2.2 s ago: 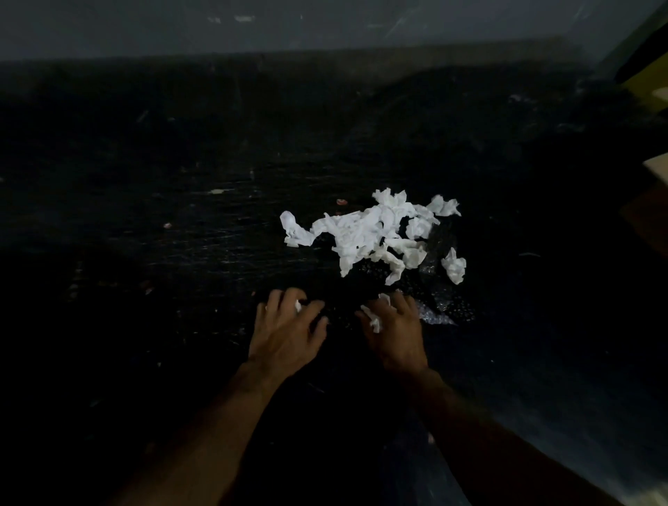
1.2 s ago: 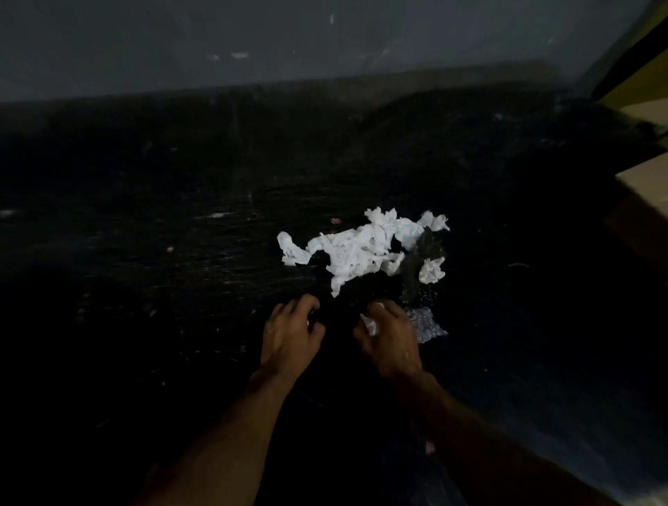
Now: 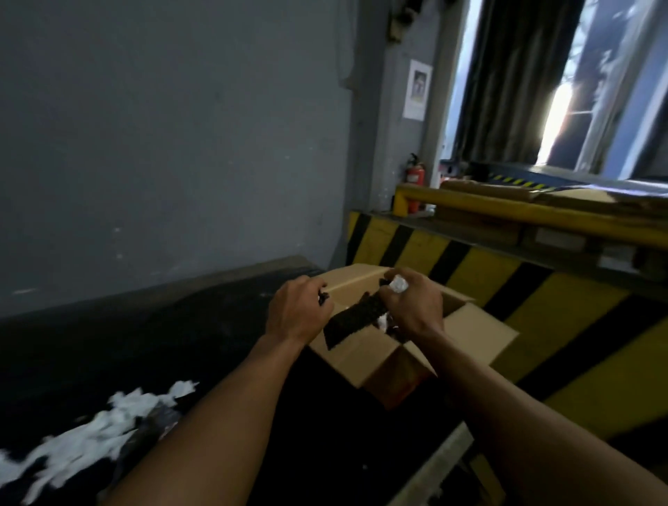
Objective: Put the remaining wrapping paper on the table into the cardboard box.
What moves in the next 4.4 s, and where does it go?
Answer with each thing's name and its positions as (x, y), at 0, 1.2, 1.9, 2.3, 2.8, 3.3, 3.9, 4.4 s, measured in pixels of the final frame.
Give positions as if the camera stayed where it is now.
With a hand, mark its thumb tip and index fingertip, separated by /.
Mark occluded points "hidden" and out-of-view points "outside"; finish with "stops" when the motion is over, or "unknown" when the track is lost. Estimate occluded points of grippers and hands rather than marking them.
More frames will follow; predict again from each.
bunch of black bubble wrap and paper scraps: (371, 306) (421, 278) (404, 287) (391, 290) (398, 305) (398, 305) hidden hidden
crumpled black wrapping: (322, 298) (385, 271) (386, 289) (380, 288) (384, 290) (384, 290) hidden hidden
left hand: (331, 291)/(327, 282) (393, 266)/(384, 256) (394, 283)/(381, 281) (384, 278)/(366, 281) (364, 284)/(360, 279) (381, 280)/(370, 276) (377, 279)/(362, 280) (302, 376)/(282, 388)
right hand: (382, 286)/(383, 279) (421, 270)/(424, 270) (410, 284)/(407, 274) (391, 278)/(387, 269) (390, 273)/(384, 270) (399, 268)/(394, 268) (392, 268)/(385, 269) (325, 330)/(318, 329)

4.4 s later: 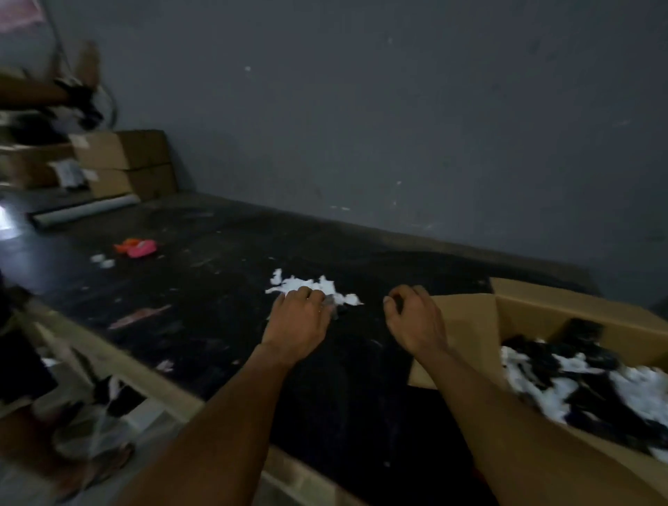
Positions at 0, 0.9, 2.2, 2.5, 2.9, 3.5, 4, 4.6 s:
bunch of crumpled white paper: (292, 285) (292, 285) (292, 285) (292, 285) (294, 295) (284, 293) (293, 299) (291, 287)
bunch of crumpled white paper: (328, 290) (328, 290) (328, 290) (328, 290) (328, 290) (329, 307) (321, 316) (325, 307)
left hand: (328, 305)/(319, 305) (219, 299)/(222, 297) (275, 313)/(280, 315) (282, 293)/(273, 300) (280, 303)/(278, 305) (282, 289)/(279, 288) (293, 296)/(294, 294) (283, 279)/(292, 276)
right hand: (388, 295)/(392, 294) (271, 298)/(276, 301) (306, 322)/(304, 316) (317, 303)/(317, 310) (301, 316)/(311, 316) (316, 292)/(318, 294) (305, 303)/(311, 304) (310, 294)/(312, 296)

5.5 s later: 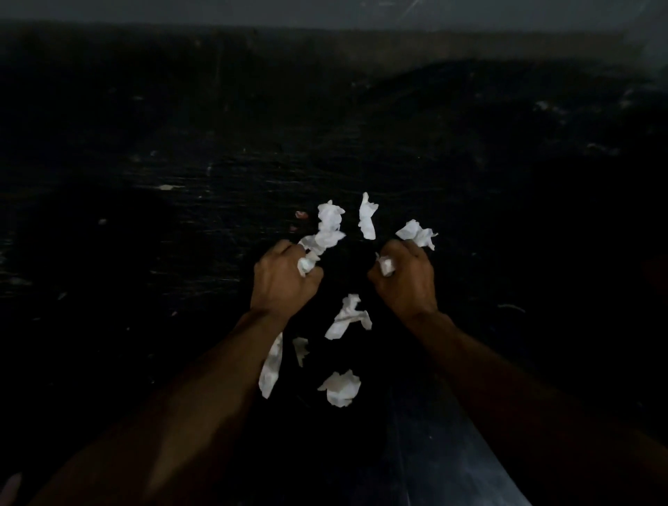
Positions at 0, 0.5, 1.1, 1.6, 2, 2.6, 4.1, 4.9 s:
bunch of crumpled white paper: (308, 261) (336, 249) (302, 243) (293, 261) (283, 350) (287, 357) (348, 320) (329, 315)
bunch of crumpled white paper: (387, 265) (403, 242) (362, 216) (362, 253) (366, 283) (336, 373) (388, 323) (437, 297)
left hand: (313, 268)/(301, 267) (345, 256)/(350, 234) (309, 249)/(304, 226) (293, 261)/(296, 251) (288, 350)/(287, 323) (283, 359)/(291, 343) (348, 320)/(356, 303) (385, 351)/(362, 275)
right hand: (374, 270)/(380, 261) (396, 237)/(397, 238) (350, 207)/(352, 206) (354, 261)/(360, 243) (355, 301)/(353, 283) (332, 416)/(333, 381) (383, 334)/(391, 315) (428, 338)/(455, 271)

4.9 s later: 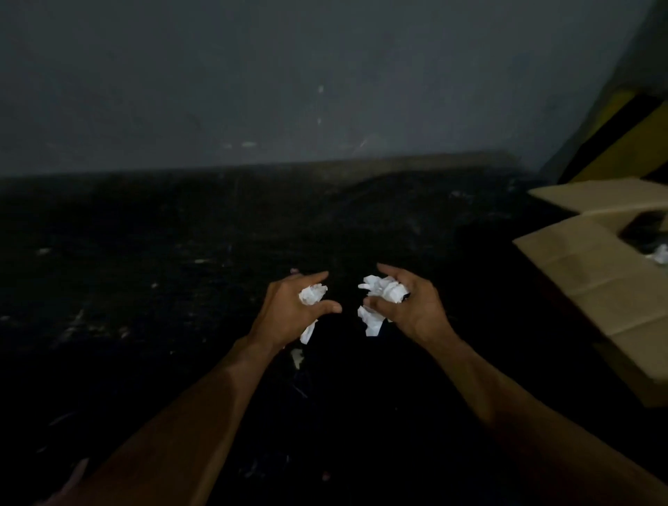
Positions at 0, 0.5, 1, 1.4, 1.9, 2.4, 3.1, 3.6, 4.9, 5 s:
bunch of crumpled white paper: (311, 299) (484, 252) outside outside outside outside outside outside hidden hidden
bunch of crumpled white paper: (381, 297) (588, 261) outside outside outside outside outside outside hidden hidden
left hand: (342, 308)/(327, 274) (543, 279)/(523, 224) outside outside outside outside outside outside/(633, 262) (646, 271)/(627, 249) (657, 264)/(633, 243)
right hand: (365, 301)/(377, 267) (593, 267)/(611, 241) outside outside outside outside outside outside/(663, 259) (661, 265)/(632, 251) outside/(652, 244)

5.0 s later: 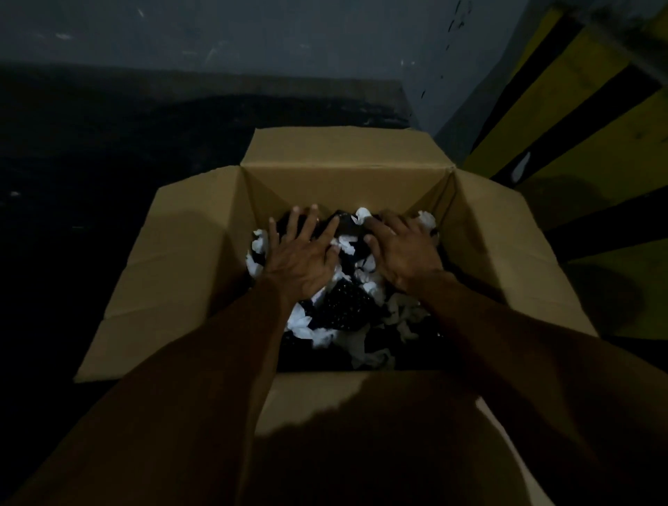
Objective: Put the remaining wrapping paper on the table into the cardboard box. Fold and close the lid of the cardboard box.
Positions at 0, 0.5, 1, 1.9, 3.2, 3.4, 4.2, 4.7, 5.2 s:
brown cardboard box: (353, 308) (353, 308) (353, 308) (353, 308) (353, 308) (353, 308) (362, 303) (357, 248) (351, 244)
left hand: (337, 243)/(335, 212) (347, 260)/(315, 223) (355, 326)/(317, 255) (427, 477)/(386, 363) (264, 401)/(250, 357) (141, 346)/(65, 401) (302, 285)/(306, 272) (290, 206)/(254, 137) (289, 199)/(232, 140)
right hand: (368, 235)/(369, 218) (375, 253)/(402, 220) (374, 302)/(393, 257) (462, 416)/(519, 350) (404, 366)/(421, 318) (403, 366)/(420, 313) (415, 297)/(417, 283) (426, 188)/(444, 187) (437, 141)/(425, 169)

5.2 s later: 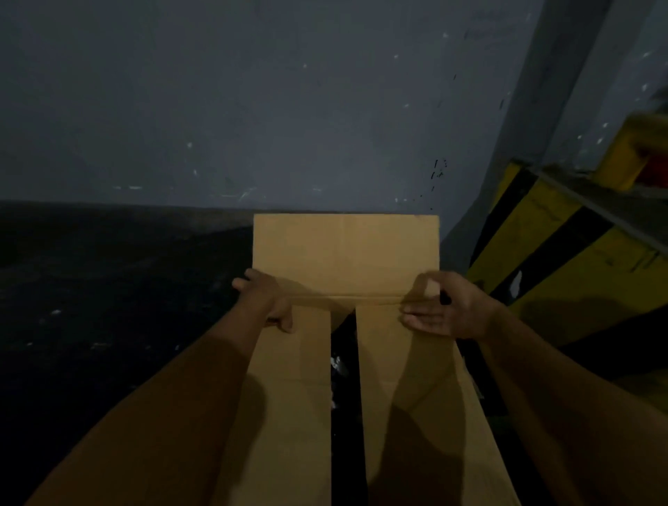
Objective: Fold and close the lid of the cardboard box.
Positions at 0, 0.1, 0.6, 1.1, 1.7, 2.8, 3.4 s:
brown cardboard box: (350, 365) (349, 366) (350, 401) (349, 435) outside outside (349, 438)
left hand: (289, 325)/(247, 275) (284, 307)/(262, 281) (288, 308)/(260, 299) (309, 345)/(295, 311) outside/(314, 465) (306, 427)/(289, 328) (333, 383)/(324, 340)
right hand: (416, 278)/(411, 298) (454, 256)/(429, 284) (431, 315)/(456, 327) (400, 351)/(411, 328) outside/(394, 493) (393, 450)/(413, 341) (380, 385)/(389, 343)

